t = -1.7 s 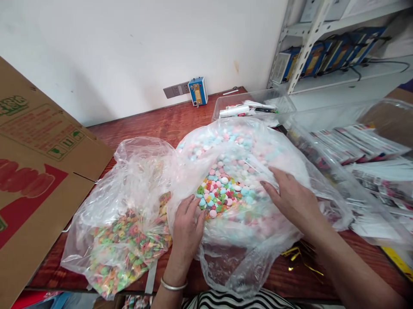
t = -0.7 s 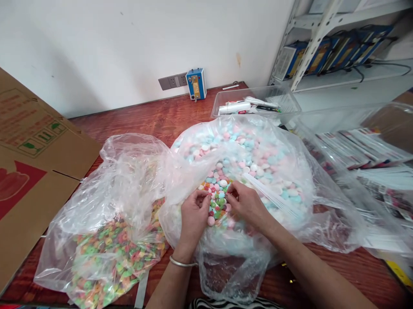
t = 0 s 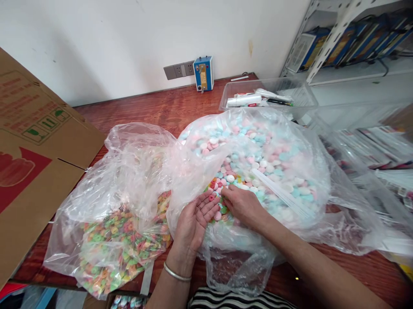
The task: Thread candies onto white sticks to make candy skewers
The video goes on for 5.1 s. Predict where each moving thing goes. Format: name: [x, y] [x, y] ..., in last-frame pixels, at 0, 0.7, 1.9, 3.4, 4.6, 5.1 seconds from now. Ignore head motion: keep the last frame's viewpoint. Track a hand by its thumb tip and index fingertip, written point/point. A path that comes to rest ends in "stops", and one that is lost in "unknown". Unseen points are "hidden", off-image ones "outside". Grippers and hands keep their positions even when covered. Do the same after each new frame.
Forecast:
handful of colorful ring candies: [211, 198] [206, 209] hidden hidden [218, 226] hidden
left hand: [198, 195]/[210, 193] [204, 202]/[208, 200] [213, 208]/[215, 206] [223, 230]/[225, 219] [220, 205]/[224, 209] [235, 239]/[244, 251]
right hand: [226, 199]/[225, 200] [226, 203]/[227, 208] [243, 187]/[240, 196] [244, 184]/[237, 191] [240, 208]/[231, 200] [256, 247]/[254, 248]

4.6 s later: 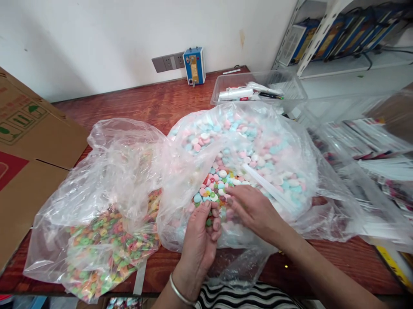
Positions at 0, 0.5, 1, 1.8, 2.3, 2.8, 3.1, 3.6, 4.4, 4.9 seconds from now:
handful of colorful ring candies: [210, 221] hidden hidden [222, 240] [222, 237] stops
left hand: [211, 201]/[216, 204] [227, 233]/[236, 245] [227, 234]/[229, 250] [225, 217]/[232, 228] [223, 215]/[231, 221] [223, 215]/[231, 221] [223, 214]/[232, 218] [226, 217]/[231, 225] stops
right hand: [231, 202]/[223, 195] [248, 240]/[245, 241] [232, 197]/[232, 198] [233, 190]/[234, 193] [240, 189]/[239, 191] [235, 192]/[234, 193] [241, 193]/[238, 191] [261, 194]/[256, 195] [247, 201]/[244, 204] [246, 196]/[245, 199]

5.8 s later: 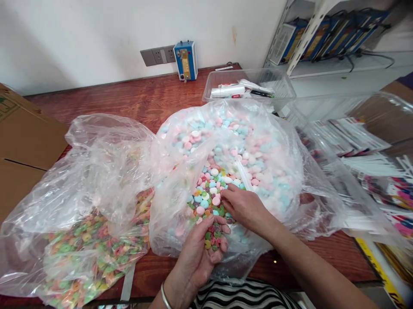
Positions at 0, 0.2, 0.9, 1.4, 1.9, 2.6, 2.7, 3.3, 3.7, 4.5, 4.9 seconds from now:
handful of colorful ring candies: [213, 238] [212, 237] [211, 239] [210, 241] [204, 240] [211, 253] [211, 253] [219, 260] [222, 261] stops
left hand: [213, 215]/[223, 220] [212, 215]/[223, 220] [209, 215]/[220, 222] [212, 217]/[218, 225] [206, 218]/[212, 224] [217, 228]/[224, 225] [218, 228]/[224, 226] [227, 234]/[232, 230] [228, 237]/[236, 234] stops
right hand: [225, 198]/[226, 202] [226, 196]/[227, 200] [225, 209]/[226, 212] [218, 204]/[219, 210] [235, 196]/[237, 201] [256, 237]/[257, 244] [255, 233]/[254, 240] [243, 210]/[247, 211] [250, 208]/[249, 211] [253, 248]/[254, 253] [240, 219]/[240, 220]

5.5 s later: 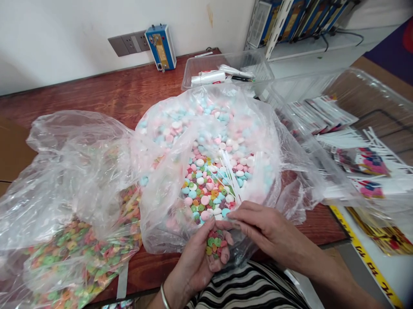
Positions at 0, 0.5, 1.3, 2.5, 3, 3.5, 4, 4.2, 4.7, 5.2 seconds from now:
bundle of white sticks: [232, 179] [232, 179] [232, 179] [223, 166] [309, 141] [285, 172] [287, 194] stops
handful of colorful ring candies: [216, 244] [217, 249] [216, 248] [214, 243] [215, 244] [213, 239] [216, 241] [216, 231] [214, 234] [213, 237]
left hand: [215, 218]/[228, 228] [223, 225]/[228, 221] [222, 224]/[230, 227] [217, 220]/[226, 232] [220, 221]/[226, 233] [218, 216]/[218, 207] [220, 217]/[231, 217] [211, 206]/[229, 212] [213, 209]/[224, 216] [216, 211]/[222, 221]
right hand: [237, 217]/[230, 220] [246, 214]/[243, 219] [238, 210]/[238, 213] [232, 181]/[221, 164] [286, 172]/[302, 140] [287, 177]/[282, 168] [229, 174]/[228, 178] [229, 182]/[228, 186] [217, 179]/[218, 182] [234, 197]/[234, 200]

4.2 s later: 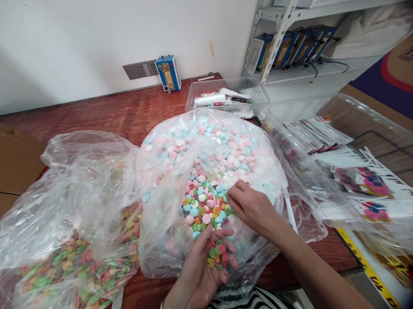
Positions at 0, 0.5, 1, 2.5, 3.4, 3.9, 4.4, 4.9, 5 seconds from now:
handful of colorful ring candies: [217, 254] [215, 256] [215, 260] [211, 257] [212, 263] [207, 261] [182, 261] [167, 267] [170, 266]
left hand: [213, 225]/[231, 232] [215, 229]/[226, 237] [217, 231]/[224, 242] [210, 232]/[218, 242] [213, 232]/[219, 245] [210, 234]/[215, 241] [186, 235]/[189, 221] [171, 243]/[174, 224] [173, 242]/[176, 224]
right hand: [230, 200]/[230, 204] [219, 196]/[220, 199] [236, 215]/[236, 219] [237, 204]/[236, 205] [243, 205]/[239, 203] [238, 201]/[238, 203] [205, 230]/[199, 227] [209, 218]/[206, 216] [204, 221]/[203, 222]

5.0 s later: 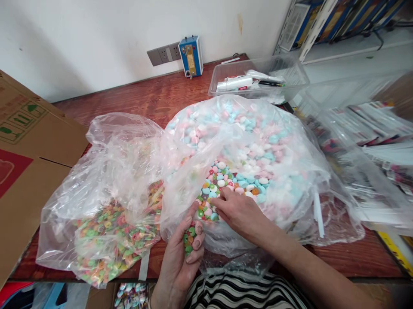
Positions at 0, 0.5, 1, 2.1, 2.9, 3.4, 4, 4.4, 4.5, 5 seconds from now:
large clear bag of pastel candies: [241, 173] [238, 171] [236, 171] [232, 173] [233, 172] [238, 172] stops
handful of colorful ring candies: [190, 239] [197, 238] [181, 236] [175, 233] [197, 233] [159, 205] [185, 225] [198, 226] [195, 223] [162, 196]
left hand: [193, 219]/[195, 204] [199, 218]/[204, 205] [182, 219]/[183, 220] [179, 215]/[182, 215] [197, 213]/[200, 212] [161, 194]/[158, 196] [184, 208]/[190, 201] [198, 206]/[202, 208] [196, 205]/[199, 208] [165, 187]/[162, 187]
right hand: [223, 205]/[221, 206] [247, 195]/[244, 196] [234, 197]/[234, 199] [228, 189]/[233, 195] [227, 190]/[223, 190] [217, 206]/[220, 211] [214, 188]/[211, 190] [211, 206]/[204, 207] [217, 194]/[210, 195] [221, 163]/[219, 165]

